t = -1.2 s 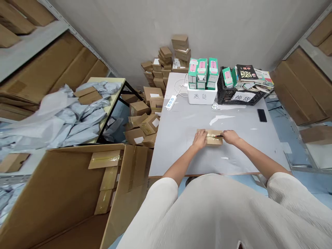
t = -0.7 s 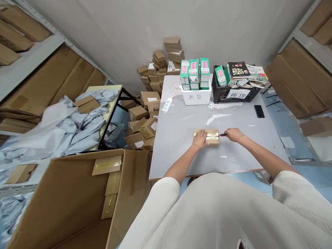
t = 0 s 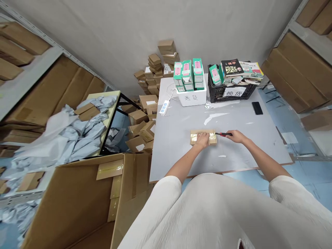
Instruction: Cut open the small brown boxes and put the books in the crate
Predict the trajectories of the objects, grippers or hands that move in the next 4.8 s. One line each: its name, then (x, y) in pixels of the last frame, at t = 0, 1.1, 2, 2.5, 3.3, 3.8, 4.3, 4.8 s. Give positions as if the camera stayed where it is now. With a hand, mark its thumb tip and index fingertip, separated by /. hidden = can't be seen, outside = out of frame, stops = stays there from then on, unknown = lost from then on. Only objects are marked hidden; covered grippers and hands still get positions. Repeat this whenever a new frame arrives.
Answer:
red and black utility knife: (225, 134) (219, 138) (218, 141) (221, 136) (217, 139) (218, 139) (217, 139) (219, 136)
left hand: (208, 145)/(209, 137) (203, 145)/(205, 139) (203, 145)/(205, 139) (203, 137)/(203, 132) stops
right hand: (226, 136)/(226, 137) (220, 139)/(221, 140) (217, 143)/(219, 144) (221, 139)/(222, 139) (219, 141)/(216, 136) (219, 141)/(216, 136) (218, 140)/(215, 136) (220, 139)/(217, 135)

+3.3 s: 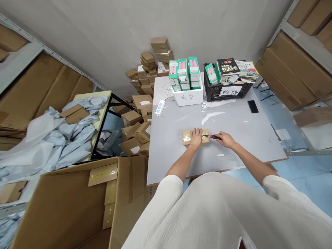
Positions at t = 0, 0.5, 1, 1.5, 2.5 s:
red and black utility knife: (215, 138) (216, 138) (215, 138) (217, 135) (205, 128)
left hand: (201, 135)/(202, 129) (200, 136)/(202, 129) (200, 136)/(202, 130) (201, 137)/(202, 129) (198, 144)/(196, 136)
right hand: (217, 140)/(213, 135) (217, 140)/(214, 135) (216, 139)/(213, 135) (218, 138)/(215, 134) (207, 131)/(206, 128)

